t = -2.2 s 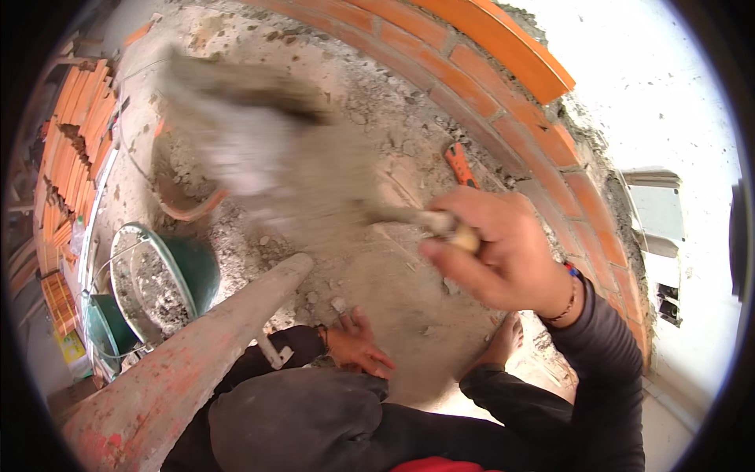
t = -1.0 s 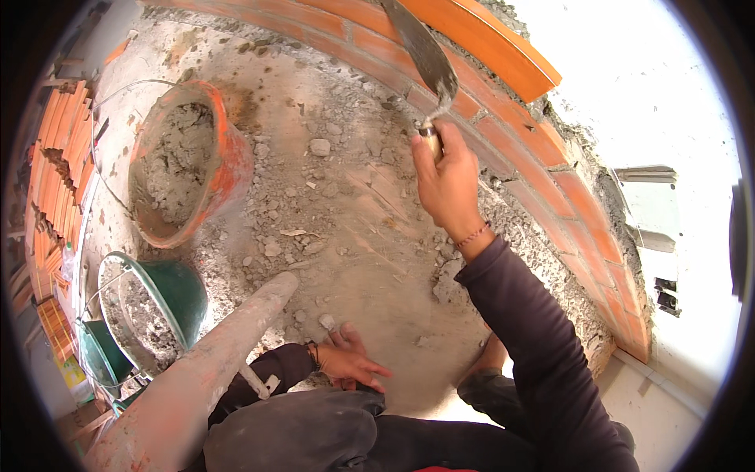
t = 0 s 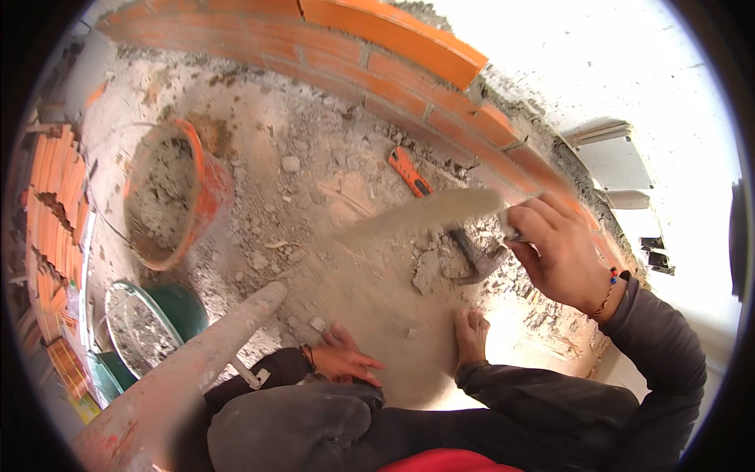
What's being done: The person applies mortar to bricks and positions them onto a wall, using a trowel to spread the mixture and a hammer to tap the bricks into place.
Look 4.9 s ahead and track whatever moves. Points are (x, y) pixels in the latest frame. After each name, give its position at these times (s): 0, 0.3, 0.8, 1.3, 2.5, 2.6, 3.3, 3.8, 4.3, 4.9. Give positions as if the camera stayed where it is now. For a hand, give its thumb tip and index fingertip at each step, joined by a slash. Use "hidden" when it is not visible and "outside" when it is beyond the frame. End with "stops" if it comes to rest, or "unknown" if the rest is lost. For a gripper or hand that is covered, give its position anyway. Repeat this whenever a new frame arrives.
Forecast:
steel trowel with wooden handle: (454, 209) (374, 237) (334, 216) (334, 210) (325, 214) (320, 225) (335, 212) (346, 201) (344, 206) (376, 64)
left hand: (370, 378)/(381, 367) (341, 388)/(360, 380) (299, 274)/(336, 211) outside/(335, 16) outside/(340, 12) outside/(342, 12) (360, 6)/(348, 22) (360, 7)/(350, 21) (364, 8)/(352, 21) (362, 14)/(340, 27)
right hand: (517, 245)/(512, 226) (434, 228)/(427, 222) (362, 181)/(361, 184) (356, 167)/(357, 170) (342, 144)/(345, 145) (337, 145)/(338, 145) (364, 169)/(366, 172) (387, 167)/(389, 172) (382, 170)/(383, 173) (360, 144)/(358, 146)

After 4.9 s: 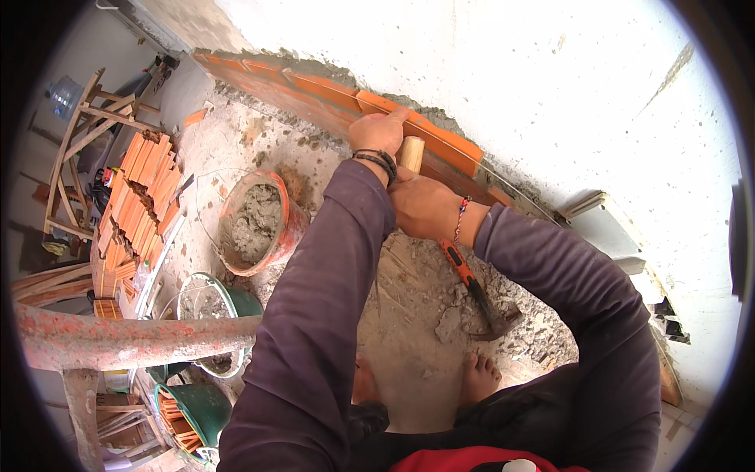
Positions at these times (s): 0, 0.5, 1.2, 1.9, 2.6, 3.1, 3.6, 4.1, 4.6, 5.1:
steel trowel with wooden handle: (410, 156) (383, 263) (516, 244) (529, 99) (505, 81) (507, 96) (501, 95) (432, 60) (420, 65) (428, 72)
left hand: (402, 113)/(389, 121) (402, 111)/(397, 121) (407, 95)/(382, 107) (423, 178)/(403, 152) (417, 154)/(410, 125) (413, 149)/(412, 122) (414, 151)/(403, 122) (448, 168)/(435, 127) (447, 181)/(425, 139) (461, 207)/(440, 167)
right hand: (396, 217)/(396, 218) (426, 255)/(424, 254) (526, 316)/(527, 314) (553, 78)/(520, 49) (520, 65)/(500, 58) (512, 79)/(499, 79) (505, 79)/(497, 76) (426, 43)/(427, 41) (413, 46)/(414, 51) (424, 53)/(422, 56)

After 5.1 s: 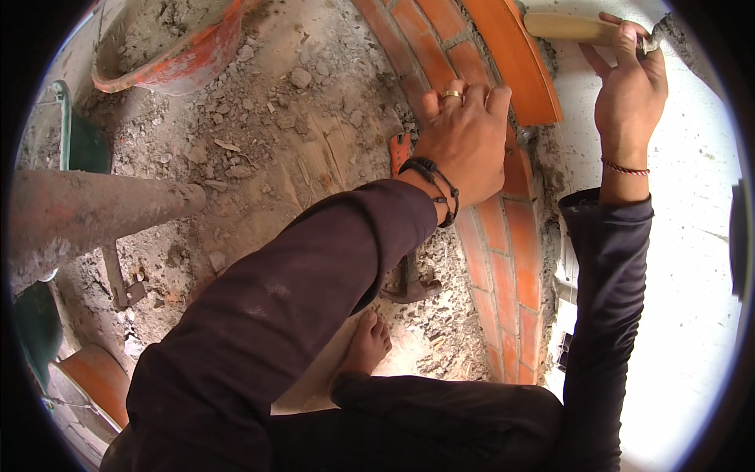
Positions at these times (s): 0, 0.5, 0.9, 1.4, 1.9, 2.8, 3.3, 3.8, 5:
steel trowel with wooden handle: (604, 32) (605, 25) (606, 22) (611, 21) (597, 20) (599, 23) (600, 25) (611, 29) (422, 48)
left hand: (484, 146)/(500, 91) (476, 167)/(488, 112) (503, 168)/(512, 108) (520, 153)/(522, 92) unknown
right hand: (630, 29)/(615, 22) (639, 18)/(624, 15) (637, 13)/(623, 11) (634, 15)/(621, 13) (629, 14)/(616, 12) (629, 16)/(616, 12) (638, 23)/(626, 19) (636, 27)/(621, 18) (423, 92)/(423, 108)

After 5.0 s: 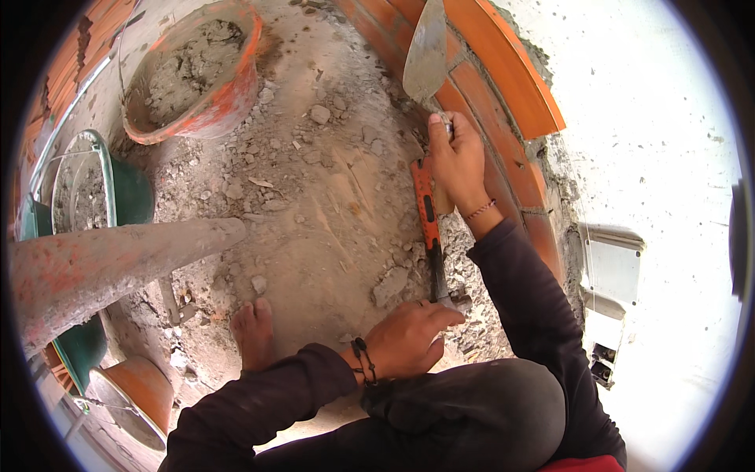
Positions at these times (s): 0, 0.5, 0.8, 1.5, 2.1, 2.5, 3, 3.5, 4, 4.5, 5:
steel trowel with wooden handle: (425, 73) (475, 156) (490, 193) (557, 170) (455, 145) (318, 89) (403, 150) (227, 267) (126, 363) (59, 351) (88, 394)
left hand: (439, 341)/(457, 321) (424, 352)/(446, 336) (403, 354)/(427, 336) (226, 418)/(235, 391) (229, 417)/(241, 396) (253, 433)/(263, 425) (238, 408)/(246, 403) (266, 418)/(271, 413) (286, 446)/(288, 435) (97, 426)/(90, 410) (168, 450)/(158, 437)
right hand: (432, 117)/(435, 131) (476, 210)/(474, 213) (490, 242)/(487, 243) (581, 253)/(573, 247) (491, 254)/(482, 232) (350, 185)/(347, 138) (421, 228)/(432, 190) (539, 338)/(542, 325) (193, 416)/(177, 400) (99, 384)/(104, 379) (93, 391)/(88, 382)

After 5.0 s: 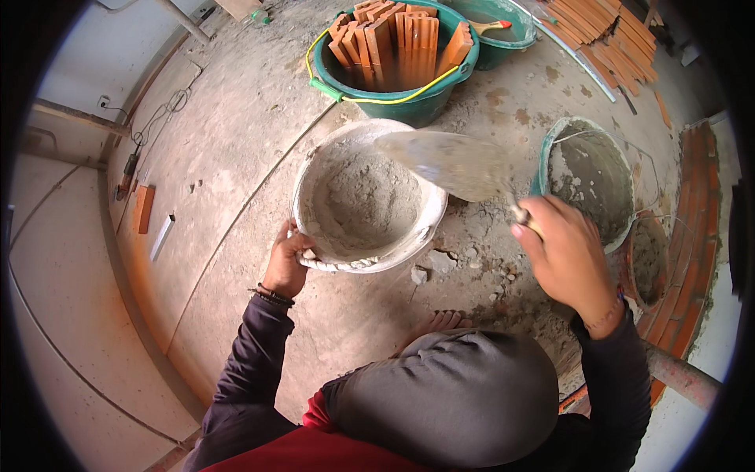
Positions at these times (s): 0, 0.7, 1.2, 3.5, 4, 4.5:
steel trowel with wooden handle: (470, 171) (432, 217) (443, 221) (657, 410) (636, 441) (638, 437)
pale orange bucket with white cement-coated rim: (368, 197) (433, 205) (417, 196) (504, 232) stops
left hand: (310, 240)/(308, 214) (375, 237)/(380, 192) (338, 224)/(330, 181) unknown
right hand: (523, 225)/(531, 219) (457, 242)/(469, 243) (476, 247)/(489, 249) (654, 427)/(644, 436) (630, 459)/(618, 467) (629, 454)/(618, 463)

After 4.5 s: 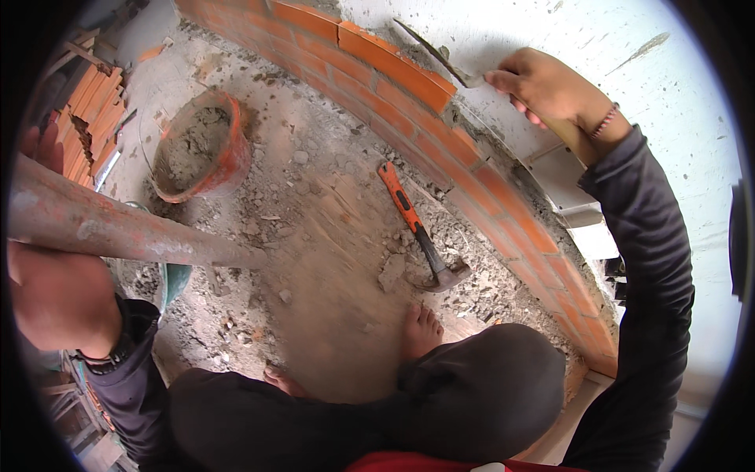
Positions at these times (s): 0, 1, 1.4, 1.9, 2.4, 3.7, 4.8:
steel trowel with wooden handle: (448, 66) (315, 47) (185, 138) (188, 166) (201, 142) (395, 9) (196, 156)
right hand: (486, 76)/(506, 95) (359, 67)/(378, 76) (215, 99)/(220, 96) (192, 144)/(190, 140) (226, 137)/(243, 133) (417, 54)/(419, 53) (218, 134)/(227, 124)

